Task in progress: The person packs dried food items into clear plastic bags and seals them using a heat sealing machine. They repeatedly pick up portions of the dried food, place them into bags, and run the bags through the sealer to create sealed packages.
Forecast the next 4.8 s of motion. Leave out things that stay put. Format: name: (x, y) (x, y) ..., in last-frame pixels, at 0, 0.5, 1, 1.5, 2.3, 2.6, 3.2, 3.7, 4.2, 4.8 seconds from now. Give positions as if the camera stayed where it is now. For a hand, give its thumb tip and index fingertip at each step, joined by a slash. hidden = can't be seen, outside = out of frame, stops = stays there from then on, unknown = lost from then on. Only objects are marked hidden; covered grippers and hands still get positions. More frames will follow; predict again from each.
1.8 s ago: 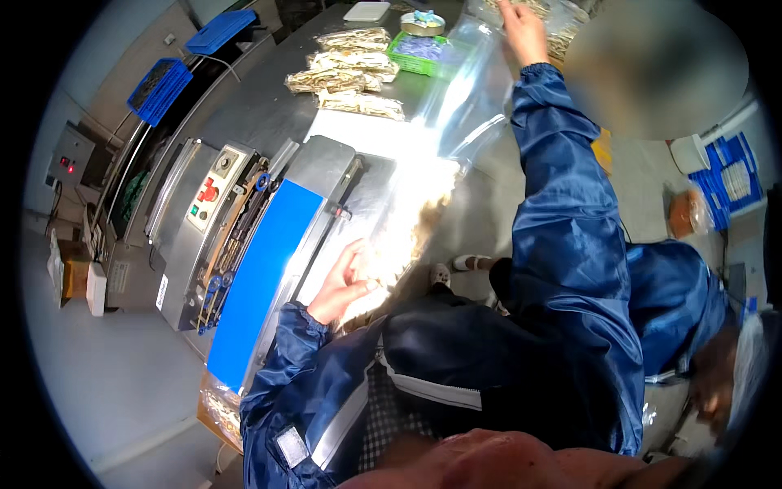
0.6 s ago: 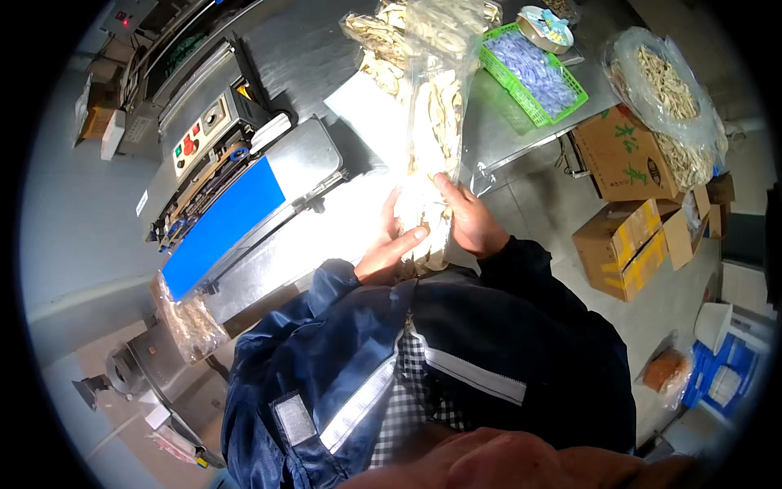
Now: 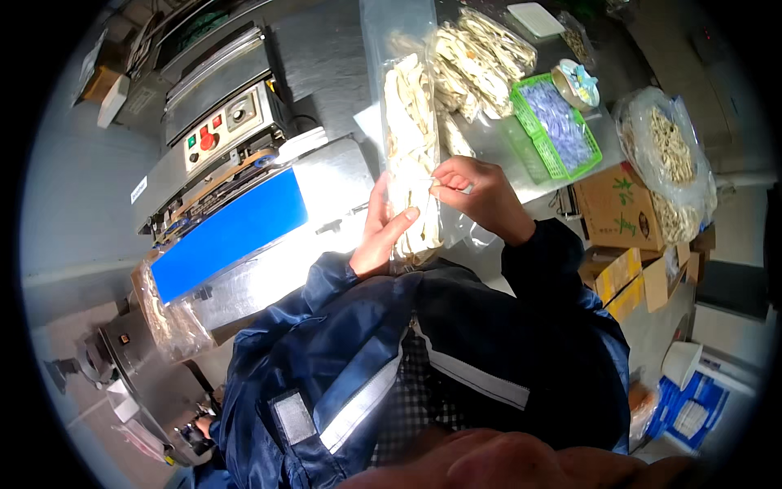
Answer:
clear bag of dried slices: (412, 153) (409, 135) (449, 142) (453, 159) (433, 187) (429, 209) (439, 158) (440, 151) (485, 127) (388, 117)
left hand: (413, 213)/(396, 176) (439, 178)/(391, 160) (472, 167)/(430, 164) (474, 180)/(438, 181) (453, 227)/(410, 210) (447, 254)/(418, 228) (461, 262)/(417, 207) (455, 187)/(436, 164) (502, 183)/(464, 160) (380, 108)/(369, 101)
right hand: (437, 192)/(441, 178) (442, 160)/(445, 147) (479, 147)/(476, 139) (479, 162)/(480, 159) (466, 231)/(472, 227) (460, 252)/(466, 249) (463, 156)/(447, 137) (460, 134)/(444, 119) (525, 17)/(509, 18) (455, 188)/(467, 142)

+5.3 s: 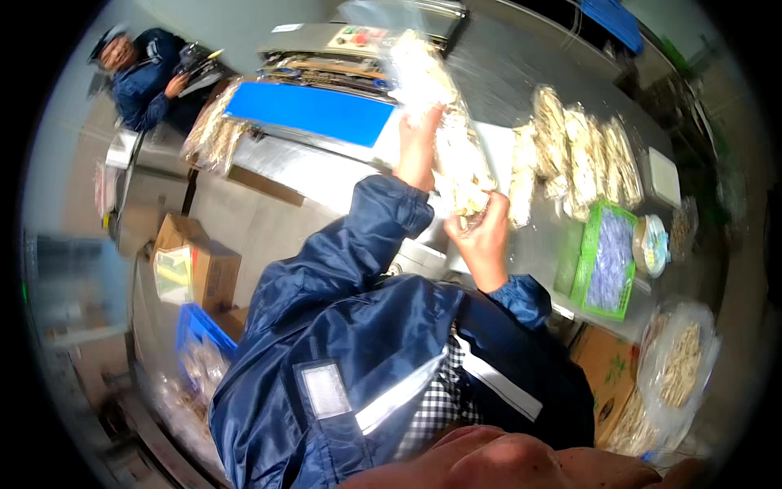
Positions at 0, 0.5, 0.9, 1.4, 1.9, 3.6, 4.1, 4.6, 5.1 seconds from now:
clear bag of dried slices: (442, 122) (369, 109) (348, 111) (343, 110) (352, 107) (382, 105) (392, 115) (423, 102) (320, 134)
left hand: (438, 110)/(432, 106) (372, 113)/(366, 120) (347, 115)/(346, 119) (344, 112)/(340, 115) (356, 111)/(349, 114) (378, 110)/(363, 113) (380, 113)/(395, 101) (422, 149)/(426, 123) (289, 119)/(301, 113)
right hand: (451, 214)/(484, 192) (407, 204)/(434, 173) (384, 205)/(409, 174) (379, 202)/(403, 169) (391, 202)/(416, 171) (412, 206)/(440, 161) (419, 228)/(440, 172) (423, 199)/(457, 153) (440, 259)/(442, 228)

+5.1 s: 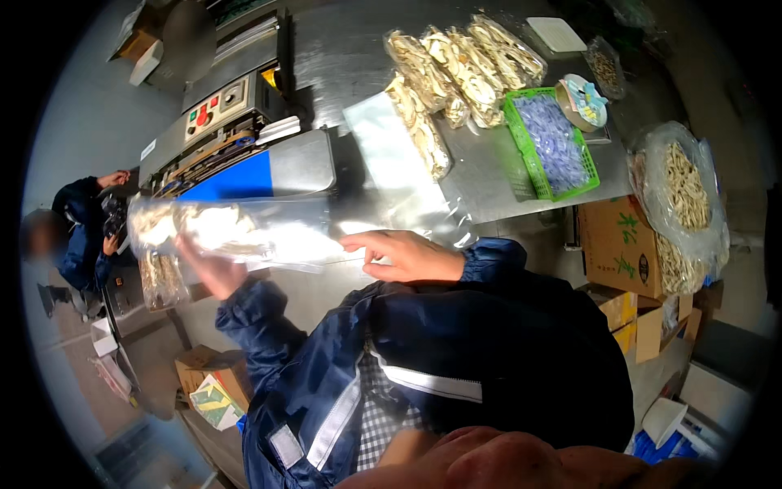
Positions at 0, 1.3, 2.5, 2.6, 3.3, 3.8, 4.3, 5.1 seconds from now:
clear bag of dried slices: (214, 230) (286, 338) (345, 317) (351, 314) (347, 306) (286, 297) (305, 232) (279, 216)
left hand: (181, 241)/(191, 224) (271, 363)/(266, 328) (328, 340)/(319, 308) (337, 336)/(328, 306) (337, 327)/(330, 299) (284, 343)/(274, 311) (279, 358)/(270, 329) (262, 296)/(260, 283)
right hand: (375, 259)/(356, 234) (539, 122)/(545, 121) (391, 278)/(385, 275) (400, 279)/(386, 274) (414, 286)/(372, 272) (413, 275)/(373, 233) (378, 116)/(343, 127) (284, 164)/(280, 138)

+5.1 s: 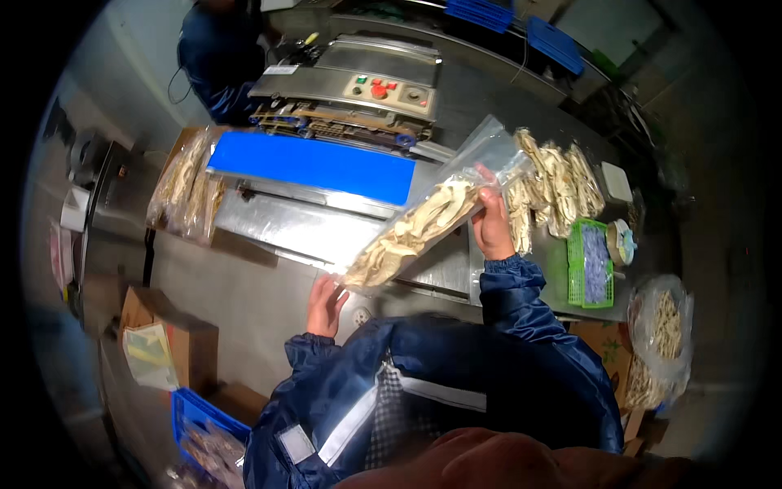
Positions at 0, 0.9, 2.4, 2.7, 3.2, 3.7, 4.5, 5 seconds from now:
clear bag of dried slices: (422, 222) (435, 238) (407, 236) (403, 236) (375, 234) (370, 228) (282, 186) (282, 186)
left hand: (332, 282)/(327, 269) (413, 181)/(418, 187) (404, 154)/(407, 156) (397, 155)/(400, 158) (370, 150)/(374, 155) (359, 143)/(364, 146) (242, 179)/(250, 181) (219, 186)/(226, 188)
right hand: (484, 191)/(475, 167) (460, 206)/(454, 195) (456, 169)/(452, 179) (453, 168)/(449, 177) (427, 160)/(423, 169) (415, 154)/(409, 163) (540, 263)/(472, 305) (626, 309)/(558, 330)

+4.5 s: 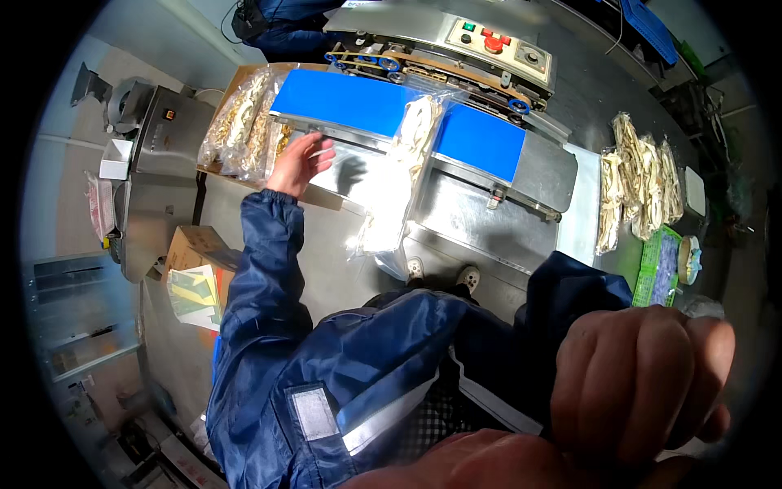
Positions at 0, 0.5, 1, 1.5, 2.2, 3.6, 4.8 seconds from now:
clear bag of dried slices: (398, 175) (398, 175) (398, 175) (293, 134) (269, 128) (312, 73) hidden
left hand: (310, 137)/(319, 137) (282, 146)/(290, 148) (283, 141)/(285, 137) (316, 181)/(293, 144) (285, 171)/(281, 142) (283, 80)/(282, 65) (584, 282)/(583, 280)

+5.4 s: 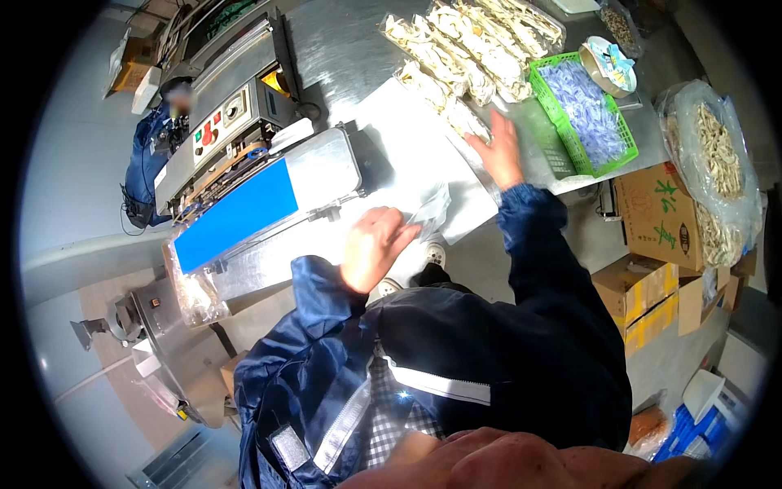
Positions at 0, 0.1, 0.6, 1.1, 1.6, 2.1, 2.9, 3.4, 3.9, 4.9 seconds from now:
clear tray of dried slices: (445, 104) (445, 104) (445, 104) (445, 104) (445, 104) (445, 104) (465, 137) (495, 167) (519, 231) (510, 238)
empty clear plastic bag: (401, 171) (399, 173) (421, 192) (439, 208) (410, 185) (410, 169) stops
left hand: (417, 232)/(396, 234) (430, 228)/(407, 230) (439, 264)/(432, 261) (470, 295)/(468, 275) (449, 272)/(442, 254) (402, 244)/(397, 240) (410, 252)/(401, 239) (407, 244)/(401, 237) (426, 229)/(414, 225) (452, 227)/(443, 218)
right hand: (470, 143)/(491, 117) (471, 167)/(487, 148) (466, 255)/(469, 249) (476, 294)/(473, 278) (442, 179)/(437, 161) (460, 224)/(452, 215) (489, 151)/(490, 130) (502, 190)/(507, 147) (549, 255)/(545, 209) (526, 256)/(530, 218)

